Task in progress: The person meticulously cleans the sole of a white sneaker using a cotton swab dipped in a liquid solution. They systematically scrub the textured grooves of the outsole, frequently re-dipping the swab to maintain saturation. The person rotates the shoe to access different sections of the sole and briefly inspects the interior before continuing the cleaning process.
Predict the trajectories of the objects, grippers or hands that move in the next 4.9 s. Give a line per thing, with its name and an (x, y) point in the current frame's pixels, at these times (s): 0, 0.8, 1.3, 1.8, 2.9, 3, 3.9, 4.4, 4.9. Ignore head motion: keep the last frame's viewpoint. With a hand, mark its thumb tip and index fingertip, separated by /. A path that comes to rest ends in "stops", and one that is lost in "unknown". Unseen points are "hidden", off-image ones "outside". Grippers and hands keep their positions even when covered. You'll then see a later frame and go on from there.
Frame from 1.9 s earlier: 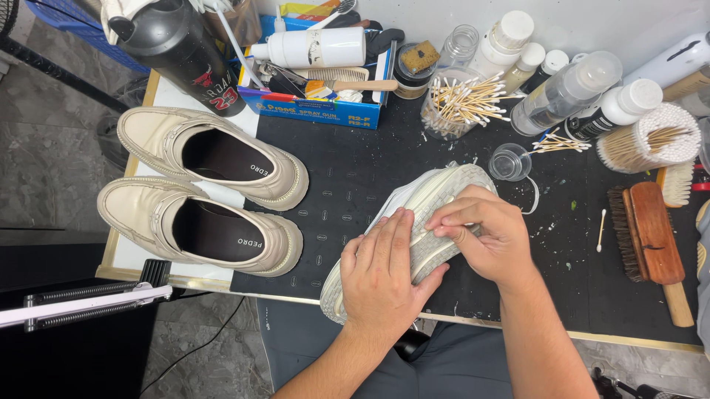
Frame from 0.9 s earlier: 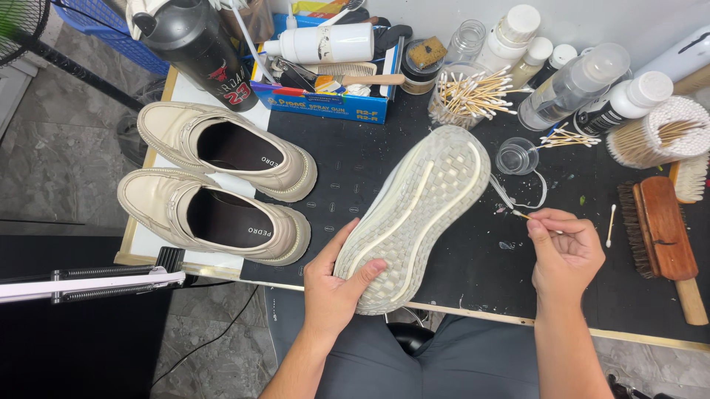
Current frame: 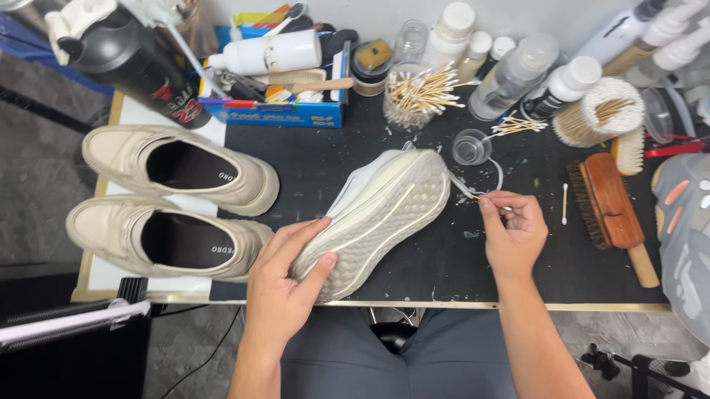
wooden cotton swab: (490, 202) (456, 89) stops
wooden cotton swab: hidden hidden (516, 142) (487, 158) (506, 157) (492, 174) (401, 243) stops
left hand: (333, 256)/(325, 222) (322, 248)/(315, 220) (324, 247)/(314, 221) (339, 252)/(315, 227) (352, 256)/(331, 225) (357, 259)/(339, 221) stops
right hand: (484, 201)/(495, 202) (517, 142)/(518, 125) (510, 145)/(516, 147) (487, 160)/(494, 163) (505, 155)/(513, 157) (497, 178)/(508, 179) (390, 239)/(409, 244) (391, 237)/(411, 247) (391, 240)/(411, 256)

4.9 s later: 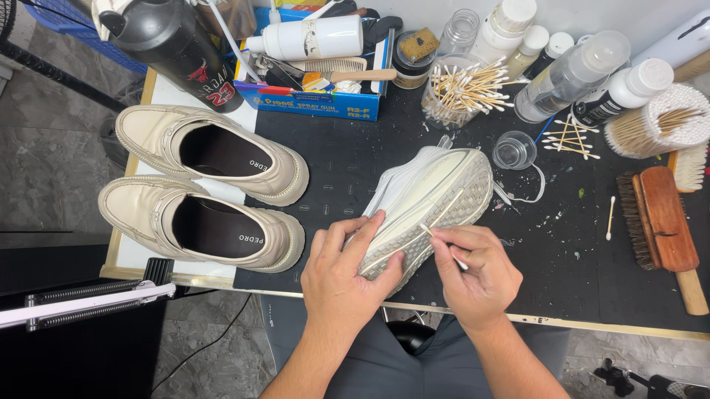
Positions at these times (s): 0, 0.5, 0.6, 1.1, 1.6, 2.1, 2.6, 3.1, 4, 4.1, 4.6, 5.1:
white sneaker with grey swoosh: (427, 213) (427, 214) (428, 215) (428, 215) (427, 215) (425, 212) (423, 209) (426, 209) (434, 200) stops
wooden cotton swab: (445, 246) (431, 255) (436, 252) (429, 255) (440, 252) (443, 241) (503, 193) (533, 153) (456, 223) (457, 222) (454, 227) (453, 219)
left hand: (398, 257)/(381, 214) (399, 257)/(382, 213) (399, 258)/(382, 214) (399, 257)/(382, 214) (399, 258)/(384, 215) (397, 256)/(382, 213) (398, 255)/(381, 211) (398, 253)/(383, 209) (414, 242)/(405, 203) stops
right hand: (433, 239)/(455, 258) (424, 243)/(448, 263) (426, 240)/(451, 261) (420, 244)/(444, 266) (427, 235)/(449, 260) (429, 233)/(456, 246) (499, 189)/(519, 195) (528, 145)/(536, 149) (446, 227)/(458, 213) (445, 227)/(459, 215) (436, 223)/(457, 217) (449, 218)/(460, 212)

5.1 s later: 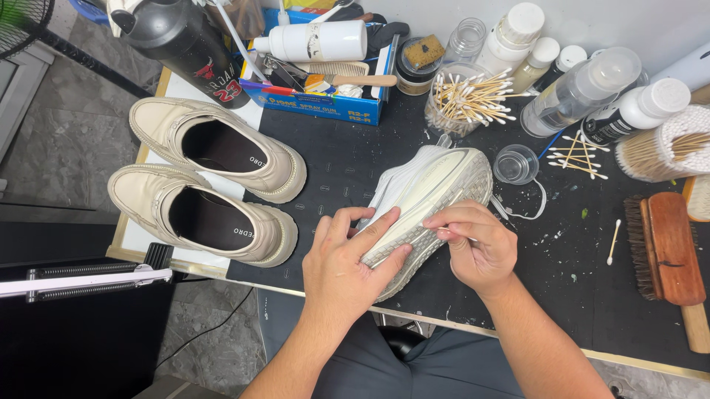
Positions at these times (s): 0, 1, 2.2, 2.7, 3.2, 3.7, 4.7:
white sneaker with grey swoosh: (426, 213) (415, 221) (398, 231) (407, 224) (412, 222) (404, 251) (413, 251)
wooden cotton swab: (446, 229) (464, 222) (540, 185) (434, 293) (412, 310) (568, 254) (559, 273)
left hand: (407, 253)/(399, 213) (380, 238)/(388, 206) (370, 300)/(324, 253) (398, 296)/(347, 270) (403, 298)/(352, 274) (327, 277)/(315, 230) (302, 208)/(315, 189)
right hand: (441, 229)/(453, 223) (457, 225)/(469, 218) (544, 185)/(553, 190) (441, 292)/(446, 289) (410, 299)/(411, 291) (573, 256)/(546, 258) (531, 277)/(537, 272)

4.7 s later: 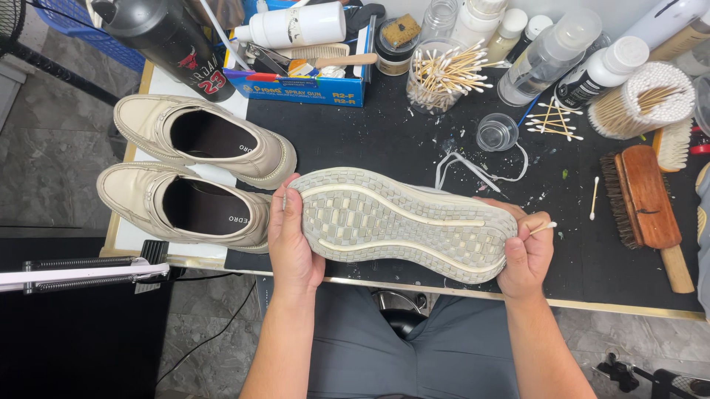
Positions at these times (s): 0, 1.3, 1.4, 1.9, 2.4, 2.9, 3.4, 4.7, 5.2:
white sneaker with grey swoosh: (399, 225) (420, 224) (420, 225) (429, 236) (401, 252) (388, 246) (388, 246) (401, 240) (401, 236)
wooden cotton swab: (537, 231) (555, 208) (555, 209) (561, 219) (551, 222) (581, 209) (613, 195) stops
left hand: (288, 192)/(300, 175) (319, 202)/(327, 190) (337, 213)/(339, 195) (408, 268)/(386, 204) (433, 282)/(434, 205) (417, 287)/(424, 204) (452, 245)/(455, 218) (440, 227)/(450, 222) (445, 225)/(448, 208)
right hand: (512, 238)/(518, 235) (523, 220)/(534, 225) (521, 223)/(535, 222) (520, 232)/(538, 229) (512, 233)/(526, 235) (504, 219)/(521, 199) (489, 220)/(511, 187) (469, 269)/(485, 241) (479, 240)/(485, 235)

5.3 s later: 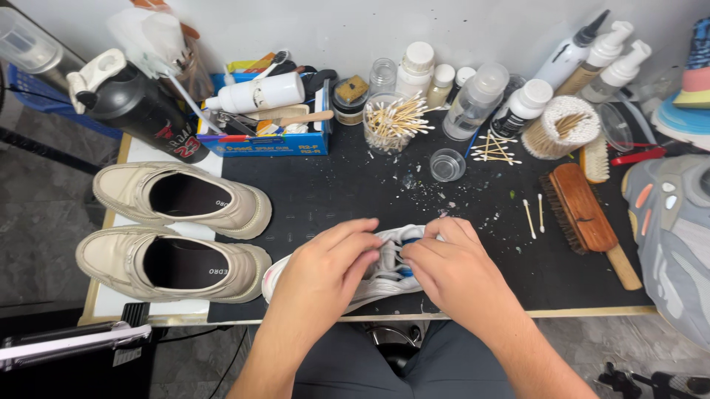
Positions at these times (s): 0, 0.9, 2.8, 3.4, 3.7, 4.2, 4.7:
white sneaker with grey swoosh: hidden hidden hidden hidden hidden (561, 172) (386, 239)
left hand: (376, 257)/(376, 240) (325, 306)/(261, 274) (370, 250)/(373, 246) (369, 251)/(372, 248) (369, 253)/(372, 250) (377, 269)/(367, 236) (317, 279)/(282, 219)
right hand: (414, 266)/(411, 257) (430, 299)/(426, 240) unknown

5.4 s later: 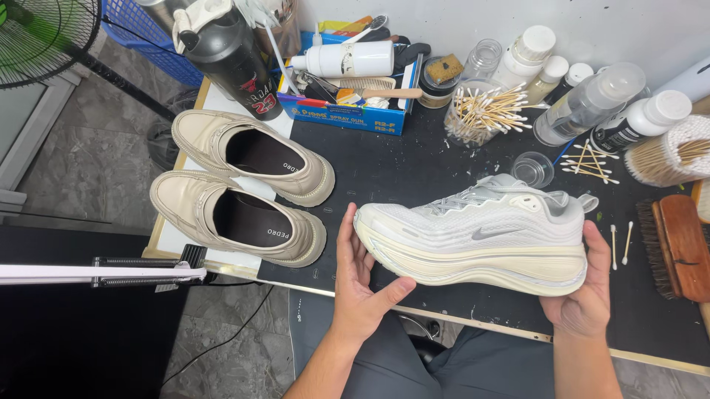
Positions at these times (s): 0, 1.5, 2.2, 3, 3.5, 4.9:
white sneaker with grey swoosh: (472, 241) (453, 263) (449, 253) (476, 244) (435, 231) (447, 234)
left hand: (414, 282)/(351, 206) (343, 239)/(358, 224) (375, 252)/(367, 222) (452, 300)/(432, 251) (410, 286)/(412, 254) (454, 257)/(442, 220)
right hand: (562, 281)/(586, 225) (578, 286)/(557, 224) (541, 290)/(543, 228) (570, 268)/(559, 211) (545, 268)/(554, 216) (607, 219)/(612, 208)

